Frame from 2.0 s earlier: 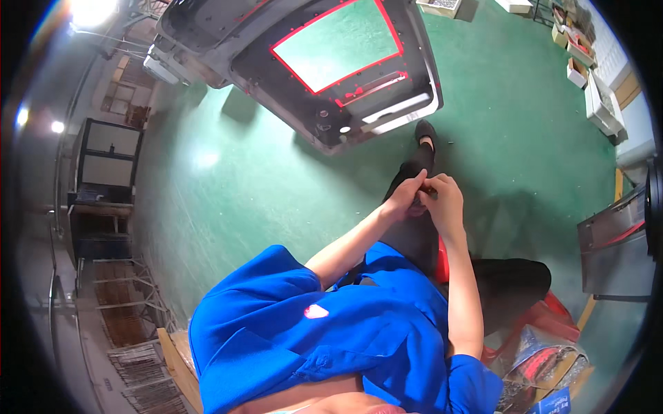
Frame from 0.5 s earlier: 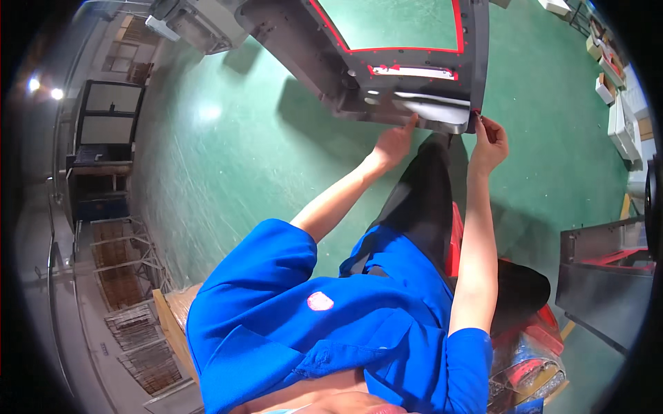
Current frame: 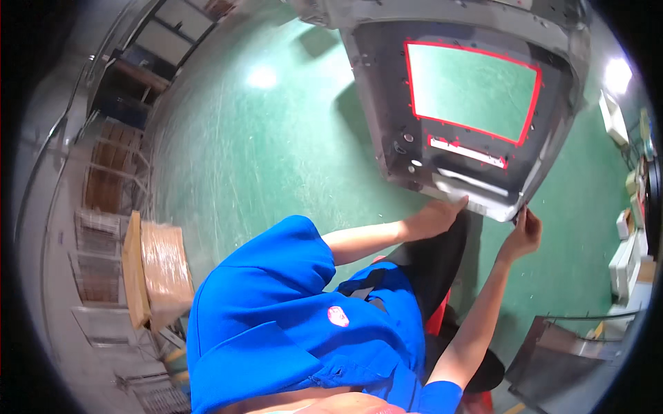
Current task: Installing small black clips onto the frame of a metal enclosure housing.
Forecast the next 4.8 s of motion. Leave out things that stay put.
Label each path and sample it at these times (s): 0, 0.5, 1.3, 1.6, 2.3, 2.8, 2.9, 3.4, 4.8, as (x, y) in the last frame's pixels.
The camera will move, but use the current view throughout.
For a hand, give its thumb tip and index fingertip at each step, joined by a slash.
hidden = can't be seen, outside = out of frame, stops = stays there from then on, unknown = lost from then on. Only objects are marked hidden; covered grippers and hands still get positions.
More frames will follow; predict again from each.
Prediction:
handful of small black clips: hidden hidden (478, 345) (468, 367) (472, 376) (500, 402) (502, 403) (507, 386) (497, 384)
gray metal enclosure housing: (461, 103) (469, 83) (440, 73) stops
gray metal enclosure housing: (565, 367) (565, 367) (565, 367) (565, 367) (565, 367) (565, 367) (565, 367) hidden (572, 352)
small black clip: (523, 209) (525, 195) hidden hidden hidden hidden hidden hidden hidden
small black clip: hidden hidden hidden (499, 375) (532, 393) (558, 367) (558, 367) (558, 367) hidden
left hand: (446, 215)/(465, 199) (457, 212)/(468, 194) (496, 339)/(505, 334) (483, 362)/(486, 368) (491, 370)/(493, 375) (520, 395)/(498, 401) (524, 398)/(501, 402) (523, 383)/(535, 374) (516, 382)/(519, 384)
right hand: (524, 211)/(524, 210) (526, 193)/(527, 193) (487, 348)/(491, 346) (491, 405)/(495, 406) outside (515, 405)/(521, 404) (519, 406)/(525, 405) unknown

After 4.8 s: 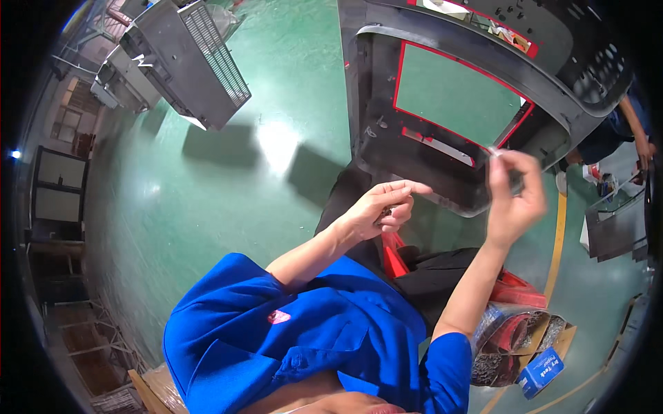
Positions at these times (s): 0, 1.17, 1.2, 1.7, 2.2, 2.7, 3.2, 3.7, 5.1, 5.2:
handful of small black clips: (386, 212) (396, 221) (395, 219) (387, 230) (400, 203) (396, 202) (408, 205) (410, 199) (460, 139) (462, 139)
gray metal enclosure housing: (471, 93) (471, 93) (471, 93) (471, 93) (396, 70) (379, 58) (389, 59) (393, 78) (400, 61) (402, 58)
small black clip: hidden hidden hidden hidden (469, 163) (465, 152) (465, 147) hidden hidden hidden
left hand: (406, 189)/(423, 191) (406, 202)/(417, 221) (405, 200)/(415, 220) (398, 211)/(398, 228) (410, 195)/(422, 199) (405, 193)/(413, 194) (413, 191)/(414, 202) (423, 180)/(420, 193) (470, 129)/(472, 109) (470, 129)/(473, 110)
right hand: (497, 160)/(502, 159) (496, 142)/(504, 140) (462, 163)/(469, 159) (403, 225)/(408, 225) (471, 167)/(472, 166) (467, 155)/(468, 155) (467, 146)/(466, 147) (424, 188)/(420, 180) (489, 83)/(490, 83) (493, 85)/(494, 84)

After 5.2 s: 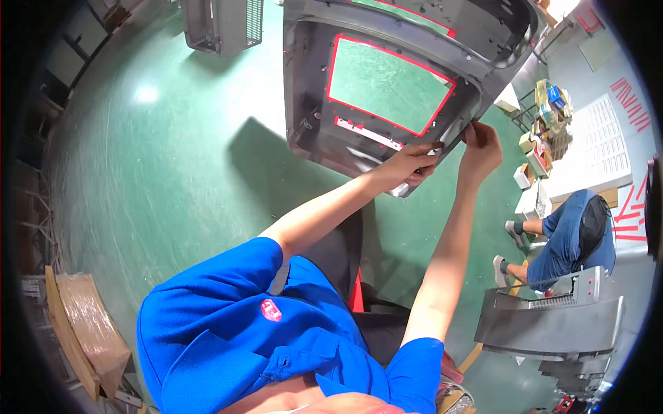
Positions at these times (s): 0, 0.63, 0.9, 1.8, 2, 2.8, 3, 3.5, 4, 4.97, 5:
handful of small black clips: (423, 170) (407, 234) (387, 245) (405, 287) (408, 286) (428, 289) (423, 286) (419, 284) (417, 265) hidden hidden
gray metal enclosure housing: (399, 83) (357, 57) stops
gray metal enclosure housing: (549, 321) (549, 321) (549, 321) (549, 321) (549, 321) (549, 321) (549, 321) (549, 321) (508, 280) (496, 273) (496, 273)
small black clip: hidden hidden (487, 276) (514, 348) (513, 338) (522, 306) (526, 297) (512, 218) stops
left hand: (435, 161)/(444, 148) (425, 221)/(435, 214) (400, 233)/(407, 236) (417, 279)/(425, 283) (422, 278)/(427, 282) (443, 285)/(446, 286) (434, 282)/(439, 284) (433, 276)/(431, 285) (431, 257)/(436, 259) (433, 249)/(432, 247) (433, 248)/(432, 247)
right hand: (473, 128)/(475, 128) (426, 232)/(428, 228) (496, 293)/(500, 292) (517, 360)/(518, 359) (517, 352)/(519, 351) (525, 318)/(530, 320) (528, 305)/(532, 307) (499, 276)/(507, 275) (440, 289)/(453, 284) (427, 283)/(440, 274) (427, 283)/(440, 274)

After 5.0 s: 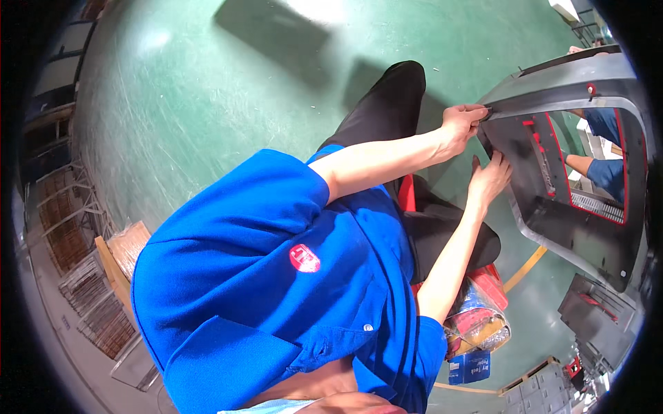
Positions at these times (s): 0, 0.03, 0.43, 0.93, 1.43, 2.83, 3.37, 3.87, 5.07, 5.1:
handful of small black clips: hidden hidden hidden (442, 144) (449, 158) hidden hidden hidden hidden hidden
gray metal enclosure housing: (570, 171) (570, 171) (569, 169) (576, 164) (576, 164) (571, 110) (584, 90) (571, 90) stops
left hand: (485, 111)/(484, 110) (485, 111)/(484, 110) (487, 103)/(485, 102) (454, 132)/(458, 139) (465, 149)/(465, 160) (453, 138)/(471, 124) (463, 134)/(474, 125) (477, 141)/(485, 136) (455, 150)/(469, 132) (455, 150)/(469, 132)
right hand: (478, 160)/(495, 150) (478, 160)/(495, 150) (476, 158)/(493, 144) (460, 151)/(470, 145) (461, 164)/(465, 162) (505, 97)/(506, 98) (502, 98)/(503, 91) (473, 155)/(475, 151) (629, 173)/(634, 179) (629, 173)/(633, 179)

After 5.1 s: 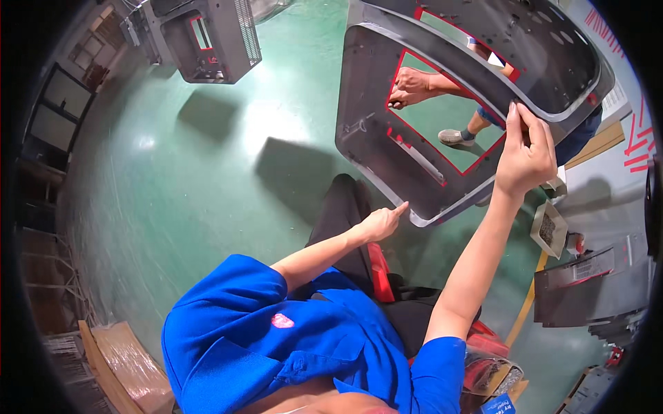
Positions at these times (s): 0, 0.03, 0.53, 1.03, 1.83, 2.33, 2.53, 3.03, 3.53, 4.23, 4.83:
handful of small black clips: hidden hidden hidden hidden hidden hidden hidden hidden (404, 198) (395, 201) (388, 203)
gray metal enclosure housing: (461, 103) (462, 103) (458, 101) (410, 109) (367, 107) (358, 111) (353, 117) (349, 130) (356, 136) (365, 92) (385, 104)
small black clip: hidden hidden hidden hidden (399, 175) (407, 165) (413, 172) (426, 178) hidden hidden hidden
left hand: (395, 221)/(403, 201) (395, 221)/(403, 201) (409, 227)/(421, 199) (421, 247)/(437, 210) (379, 175)/(383, 166) (396, 171)/(403, 164) (400, 172)/(407, 168) (410, 181)/(419, 180) (406, 176)/(423, 181) (395, 192)/(409, 187) (390, 189)/(399, 179)
right hand: (514, 107)/(519, 105) (514, 107)/(519, 106) (469, 176)/(479, 176) (420, 241)/(426, 234) (403, 175)/(405, 173) (408, 166)/(409, 163) (414, 173)/(415, 169) (428, 181)/(429, 177) (429, 183)/(432, 183) (398, 209)/(401, 203) (447, 124)/(452, 125)

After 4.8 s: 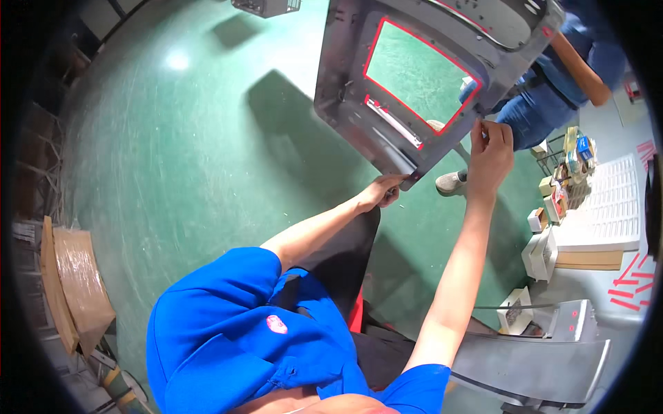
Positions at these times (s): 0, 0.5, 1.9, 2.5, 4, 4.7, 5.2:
handful of small black clips: (390, 193) (391, 195) (424, 303) (442, 318) (411, 324) hidden hidden
gray metal enclosure housing: (430, 78) (422, 74) hidden (344, 28) stops
gray metal enclosure housing: (528, 357) (528, 357) (528, 357) (528, 357) (528, 357) (523, 300) (520, 281)
small black clip: hidden hidden (531, 333) (510, 327) hidden hidden hidden
small black clip: hidden hidden hidden hidden (459, 358) (518, 361) (516, 352)
left hand: (397, 179)/(409, 175) (400, 179)/(411, 176) (435, 298)/(441, 301) (460, 309)/(466, 311) (428, 324)/(430, 323) (417, 322)/(427, 312) (416, 316)/(428, 307)
right hand: (477, 124)/(482, 126) (477, 110)/(485, 114) (527, 329)/(534, 326) (506, 328)/(513, 329) (457, 360)/(458, 361) (514, 362)/(517, 366) (514, 352)/(515, 356)

